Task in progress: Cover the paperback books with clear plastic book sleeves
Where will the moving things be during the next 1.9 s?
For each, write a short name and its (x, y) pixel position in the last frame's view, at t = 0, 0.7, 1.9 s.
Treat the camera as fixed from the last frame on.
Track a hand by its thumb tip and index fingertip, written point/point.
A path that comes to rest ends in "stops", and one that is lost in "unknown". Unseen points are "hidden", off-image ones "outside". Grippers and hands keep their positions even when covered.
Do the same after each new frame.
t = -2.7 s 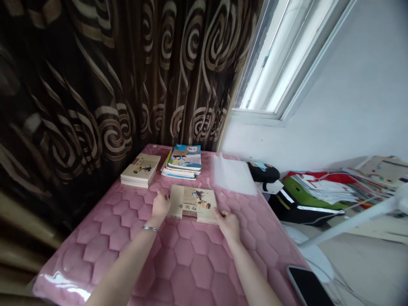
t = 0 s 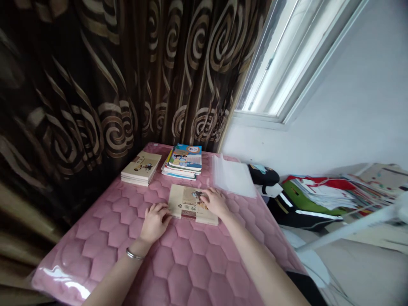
stack of beige paperback books: (193, 203) (189, 211) (192, 210)
left hand: (168, 215)/(171, 214) (167, 191)/(168, 191) unknown
right hand: (203, 197)/(201, 193) (201, 209)/(204, 220) (207, 207)/(203, 209)

